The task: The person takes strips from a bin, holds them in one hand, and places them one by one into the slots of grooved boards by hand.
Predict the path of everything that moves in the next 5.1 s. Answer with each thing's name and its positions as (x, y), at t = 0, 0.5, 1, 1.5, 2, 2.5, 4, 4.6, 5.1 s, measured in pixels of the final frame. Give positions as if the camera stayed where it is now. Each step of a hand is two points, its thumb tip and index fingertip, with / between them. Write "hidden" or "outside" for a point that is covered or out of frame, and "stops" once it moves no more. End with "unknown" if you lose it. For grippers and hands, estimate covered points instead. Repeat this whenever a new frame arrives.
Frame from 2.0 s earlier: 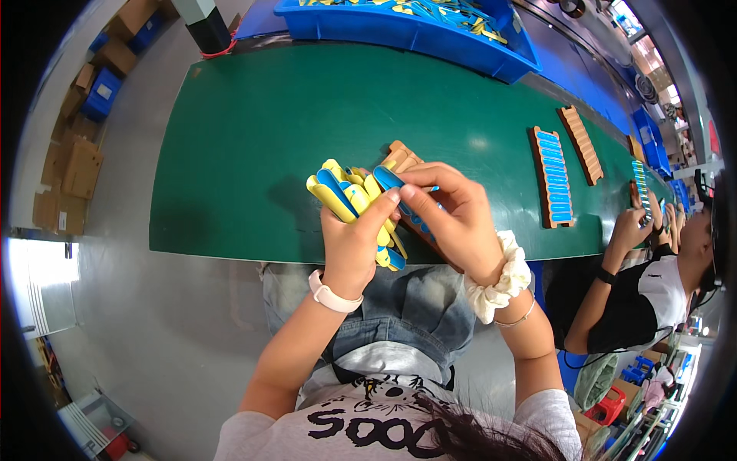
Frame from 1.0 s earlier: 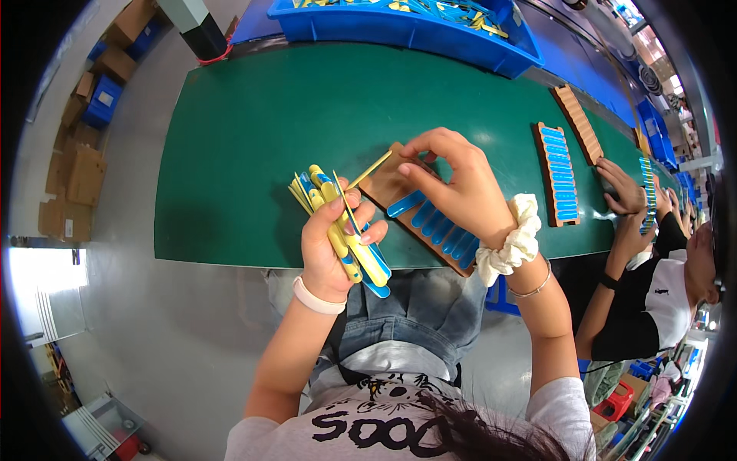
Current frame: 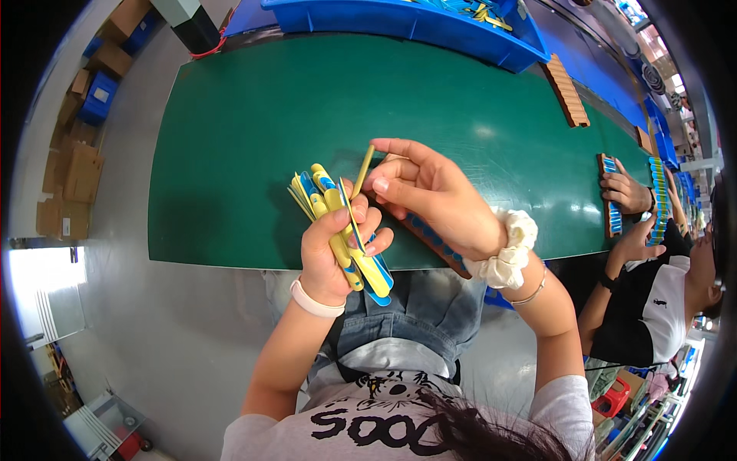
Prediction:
bunch of yellow and blue strips: (341, 230) (345, 232) (348, 226) (348, 225) (370, 232) (374, 228) (359, 229) (351, 231) (352, 223)
brown grooved board: (424, 225) (424, 225) (424, 225) (424, 225) (424, 225) (424, 225) (514, 166) (547, 163) (547, 163)
brown grooved board: (567, 90) (567, 90) (567, 90) (567, 90) (567, 90) (567, 90) (567, 90) (560, 88) (516, 199)
blue and yellow strip: (420, 198) (417, 201) (417, 201) (417, 201) (417, 201) (417, 201) (508, 154) (546, 146) (546, 146)
blue and yellow strip: (364, 169) (416, 166) (406, 191) (401, 189) (401, 189) (401, 189) (504, 146) (544, 137) (544, 137)
blue and yellow strip: (351, 214) (359, 215) (368, 205) (416, 170) (408, 172) (398, 175) (498, 138) (541, 128) (541, 128)
blue and yellow strip: hidden hidden hidden hidden (383, 193) (432, 119) (489, 131) (536, 119) (536, 119)
left hand: (340, 208)/(345, 192) (348, 211)/(353, 192) (362, 207)/(360, 188) (367, 203)/(359, 187) (404, 231)/(399, 212) (412, 231)/(405, 205) (372, 219)/(370, 198) (353, 209)/(352, 195) (348, 187)/(349, 181)
right hand: (385, 183)/(376, 153) (427, 152)/(425, 165) (407, 198)/(425, 163) (430, 155)/(430, 155) (385, 176)/(388, 158) (438, 91)/(423, 92) (509, 205)/(546, 160) (551, 109)/(575, 111) (519, 254)/(547, 211)

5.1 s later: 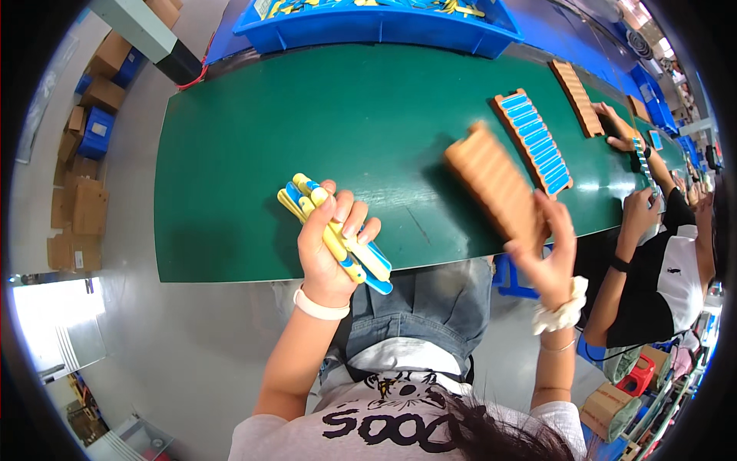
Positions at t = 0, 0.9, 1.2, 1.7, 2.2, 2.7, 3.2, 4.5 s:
bunch of yellow and blue strips: (334, 233) (323, 236) (342, 232) (342, 223) (343, 229) (344, 228) (342, 229) (352, 232)
brown grooved board: (497, 188) (425, 208) stops
blue and yellow strip: (372, 259) (413, 268) (434, 230) (411, 255) (479, 224) (460, 251) hidden (461, 256)
blue and yellow strip: hidden (397, 279) (433, 216) (377, 220) (376, 230) (375, 228) (378, 232) (459, 240)
left hand: (325, 199)/(326, 193) (288, 200)/(300, 195) (341, 211)/(342, 197) (355, 203)/(350, 188) (349, 211)/(351, 194) (349, 207)/(353, 193) (355, 212)/(356, 194) (380, 237)/(380, 199)
right hand: (512, 243)/(537, 195) (425, 278)/(418, 255) (454, 242)/(456, 226) (427, 276)/(413, 240) (496, 215)/(496, 212) (470, 236)/(479, 214) (399, 223)/(399, 203) (470, 226)/(470, 204)

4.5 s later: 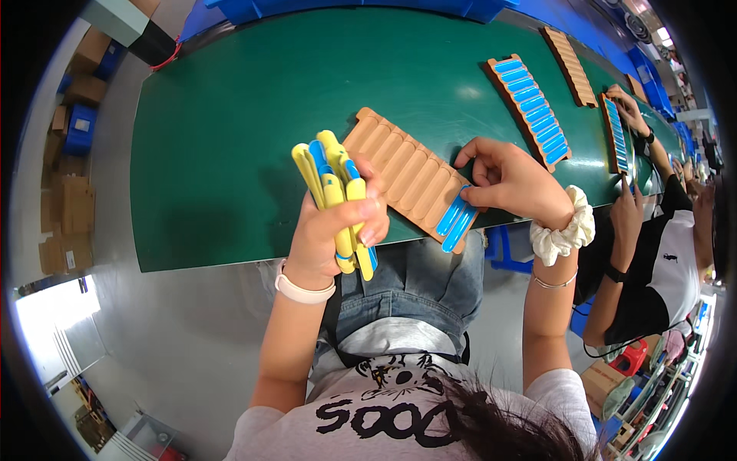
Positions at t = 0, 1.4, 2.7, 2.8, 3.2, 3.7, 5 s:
bunch of yellow and blue strips: (335, 204) (358, 213) (345, 206) (346, 207) (346, 209) (347, 208) (341, 208)
blue and yellow strip: hidden (398, 190) (463, 148) (465, 190) (438, 198) stops
left hand: (367, 209)/(365, 167) (388, 213)/(398, 195) (370, 195)/(379, 185) (370, 195)/(379, 185) (371, 200)/(380, 191) (372, 196)/(380, 182) (365, 198)/(373, 179)
right hand: (466, 195)/(465, 172) (411, 188)/(413, 186) (481, 163)/(474, 162) (479, 177)/(474, 179) (440, 195)/(457, 170) (464, 197)/(471, 167) (462, 181)/(466, 149)

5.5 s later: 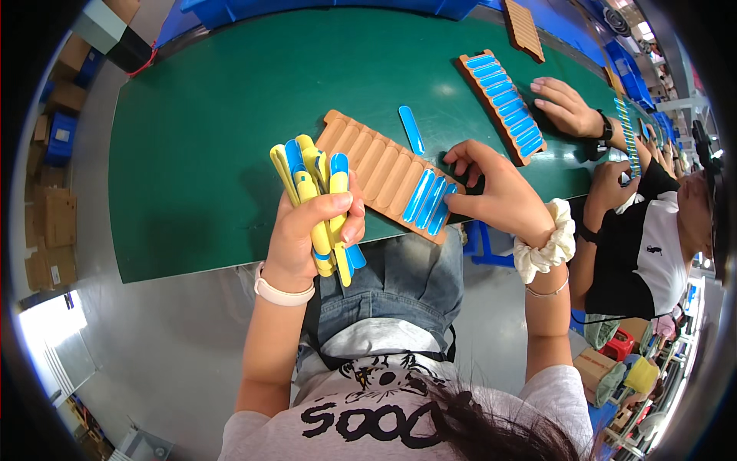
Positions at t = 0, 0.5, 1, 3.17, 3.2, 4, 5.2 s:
bunch of yellow and blue strips: (317, 207) (319, 208) (320, 206) (326, 202) (326, 201) (313, 211) (284, 216)
blue and yellow strip: (411, 130) (405, 123) (452, 105) hidden hidden (408, 191) (409, 194)
blue and yellow strip: hidden hidden hidden (373, 156) (377, 154) (410, 118) (383, 189)
blue and yellow strip: hidden hidden hidden hidden hidden (363, 163) (327, 171)
left hand: (340, 197)/(349, 183) (340, 199)/(349, 177) (343, 198)/(349, 181) (363, 185)/(346, 161) (366, 185)/(348, 161) (357, 194)/(338, 170) (324, 199)/(307, 179)
right hand: (451, 200)/(454, 167) (414, 139)/(432, 136) (449, 114)/(431, 77) (371, 168)/(368, 172) (379, 160)/(375, 167) (423, 132)/(412, 136) (418, 173)/(416, 133)

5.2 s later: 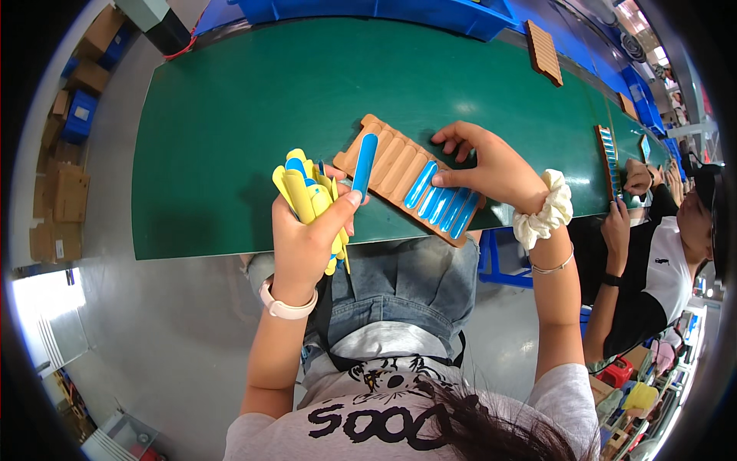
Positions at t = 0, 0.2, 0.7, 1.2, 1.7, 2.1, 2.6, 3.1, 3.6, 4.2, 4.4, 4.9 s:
bunch of yellow and blue strips: (313, 207) (314, 206) (311, 206) (293, 207) (292, 203) (285, 203) (309, 207) (297, 202) stops
blue and yellow strip: (364, 166) (364, 164) (403, 118) (417, 167) (405, 186) stops
blue and yellow strip: hidden hidden hidden hidden (340, 236) (358, 218) (386, 170) (405, 168) (400, 172) (393, 179) stops
blue and yellow strip: hidden hidden hidden hidden hidden hidden (368, 181) (333, 163) (354, 182) (397, 160) (384, 169) (377, 169)
blue and yellow strip: hidden hidden hidden hidden hidden hidden hidden hidden hidden (325, 171) (328, 172) (356, 152)
left hand: (354, 195)/(338, 174) (354, 193)/(339, 173) (352, 193)/(336, 169) (310, 176)/(306, 163) (297, 164)/(294, 159) (290, 164)/(288, 163) (351, 200)/(336, 182) (316, 181)/(312, 164) (325, 190)/(324, 170) (309, 179)/(310, 165) (313, 180)/(313, 166) (315, 175)/(319, 166)
right hand: (440, 181)/(440, 144) (441, 173)/(446, 143) (405, 140)/(392, 142) (417, 169)/(425, 141) (344, 244)/(356, 220) (372, 236)/(355, 202) (389, 161)/(386, 127) (411, 155)/(416, 137) (371, 173)/(359, 156) (407, 150)/(415, 141) (392, 153)/(397, 127) (388, 138)/(391, 140)

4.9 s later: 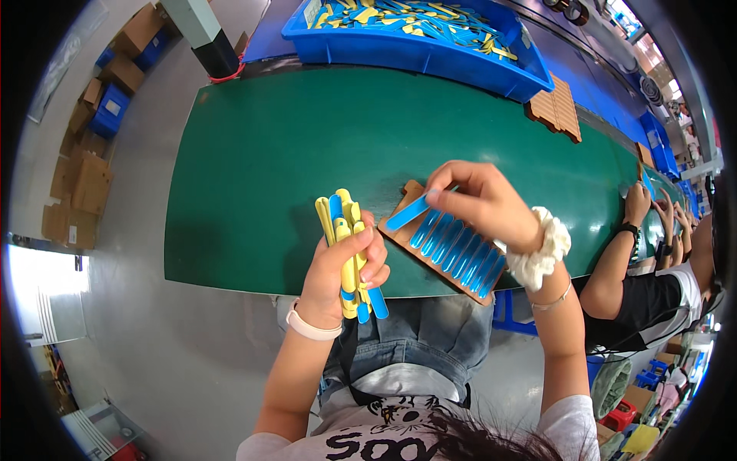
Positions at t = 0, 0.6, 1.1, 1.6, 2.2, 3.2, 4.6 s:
bunch of yellow and blue strips: (350, 254) (339, 252) (330, 253) (328, 253) hidden (329, 254) (328, 253)
blue and yellow strip: (424, 228) (424, 228) (424, 228) (424, 228) (425, 230) hidden (615, 165)
blue and yellow strip: (409, 213) (418, 218) (419, 216) (419, 216) (422, 222) (412, 222) (412, 222)
blue and yellow strip: hidden (377, 291) (370, 276) (423, 189) (407, 212) (404, 213) (610, 152)
left hand: (367, 230)/(371, 220) (335, 218)/(342, 215) (317, 216)/(327, 214) (318, 217)/(326, 216) unknown
right hand: (436, 201)/(437, 201) (426, 212)/(440, 184) (392, 282)/(385, 250) (427, 183)/(430, 170) (428, 218)/(428, 183) (419, 193)/(433, 188) (562, 291)/(586, 235)

